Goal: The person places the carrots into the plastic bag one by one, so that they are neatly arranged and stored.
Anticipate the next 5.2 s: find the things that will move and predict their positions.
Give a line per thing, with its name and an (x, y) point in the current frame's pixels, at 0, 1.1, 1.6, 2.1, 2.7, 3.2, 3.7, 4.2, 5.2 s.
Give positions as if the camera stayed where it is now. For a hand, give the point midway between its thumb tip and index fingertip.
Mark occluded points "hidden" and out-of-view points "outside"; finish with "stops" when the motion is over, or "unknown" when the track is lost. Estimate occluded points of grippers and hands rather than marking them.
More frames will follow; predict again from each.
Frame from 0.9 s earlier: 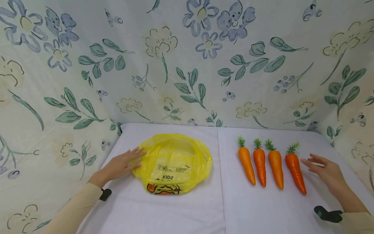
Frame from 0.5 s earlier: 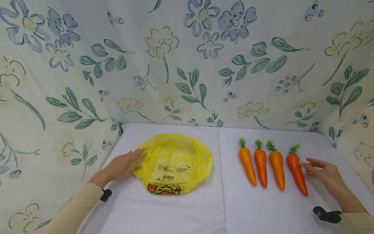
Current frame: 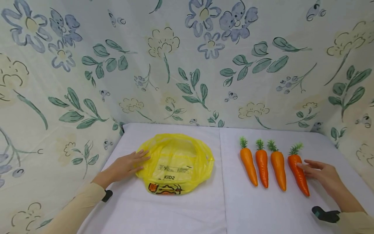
dark orange toy carrot: (298, 172) (296, 172) hidden hidden (298, 167) (291, 165) (282, 165) (272, 164) (245, 166)

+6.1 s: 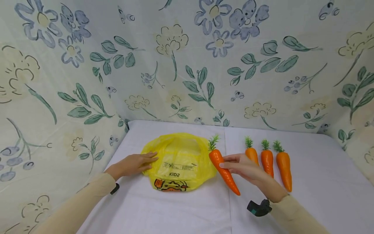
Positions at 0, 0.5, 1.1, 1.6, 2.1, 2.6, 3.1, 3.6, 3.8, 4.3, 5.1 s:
dark orange toy carrot: (223, 169) (206, 169) (190, 168) (183, 168) (177, 166) (172, 164) (169, 161) (167, 159) (166, 158) stops
right hand: (223, 162) (206, 163) (190, 164) (182, 165) (179, 164) (174, 162) (169, 158) (168, 156) (168, 155) (167, 154) (166, 153)

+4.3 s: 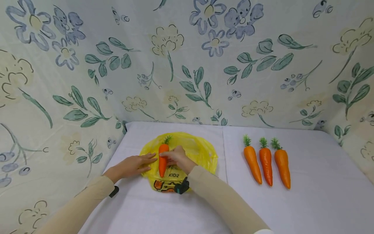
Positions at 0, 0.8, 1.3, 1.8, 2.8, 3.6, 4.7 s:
right hand: (165, 155) (164, 154) (165, 154) (164, 156) (167, 157) (171, 150) (195, 136)

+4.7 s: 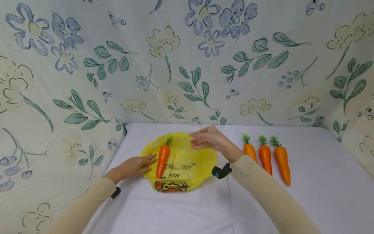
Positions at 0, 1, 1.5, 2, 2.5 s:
right hand: (193, 135) (215, 131) (225, 132) (238, 131) unknown

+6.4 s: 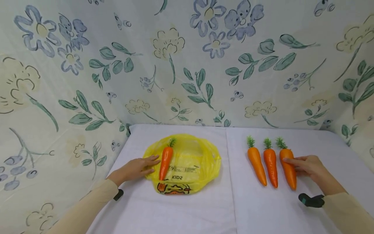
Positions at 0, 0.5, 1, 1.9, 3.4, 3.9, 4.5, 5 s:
light orange toy carrot: hidden hidden hidden (280, 158) (258, 160) (250, 161) (238, 163) (225, 163)

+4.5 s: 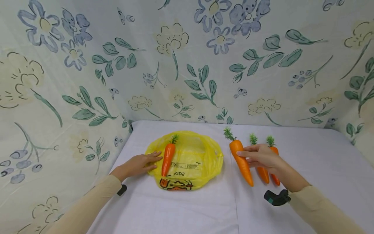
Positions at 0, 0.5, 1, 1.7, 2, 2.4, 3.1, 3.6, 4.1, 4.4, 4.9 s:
light orange toy carrot: (241, 161) (228, 161) (215, 163) (201, 165) (198, 164) (195, 164) (191, 161) (187, 158) (182, 156) (179, 158) (179, 157)
right hand: (243, 153) (230, 153) (215, 156) (202, 159) (198, 159) (196, 159) (192, 157) (189, 154) (184, 152) stops

